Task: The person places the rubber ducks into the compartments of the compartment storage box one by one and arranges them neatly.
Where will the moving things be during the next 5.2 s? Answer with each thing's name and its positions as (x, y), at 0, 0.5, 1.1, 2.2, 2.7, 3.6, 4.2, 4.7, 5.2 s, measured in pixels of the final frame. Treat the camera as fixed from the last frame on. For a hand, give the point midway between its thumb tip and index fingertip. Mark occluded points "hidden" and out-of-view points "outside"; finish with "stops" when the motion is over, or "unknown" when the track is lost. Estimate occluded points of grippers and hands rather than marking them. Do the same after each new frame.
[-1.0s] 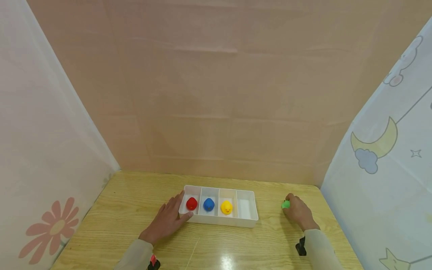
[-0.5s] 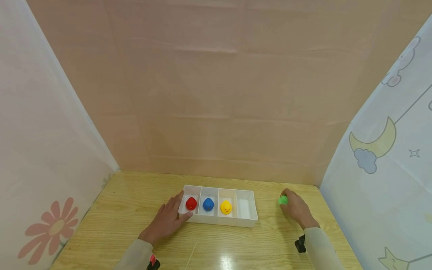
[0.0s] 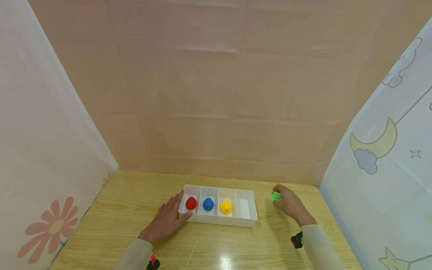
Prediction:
green rubber duck: (276, 197) (270, 196) (260, 196) (246, 203) (245, 206) (242, 212) (241, 210) stops
right hand: (279, 199) (272, 199) (261, 199) (252, 208) (251, 208) (248, 215) (246, 216) (247, 211) (246, 209)

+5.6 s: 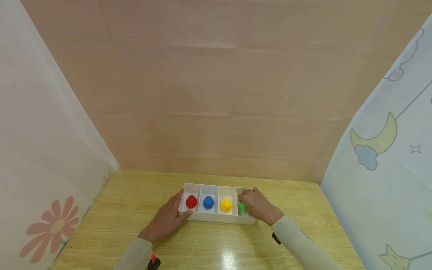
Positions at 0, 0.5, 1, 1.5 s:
right hand: (248, 208) (248, 201) (256, 198) (265, 198)

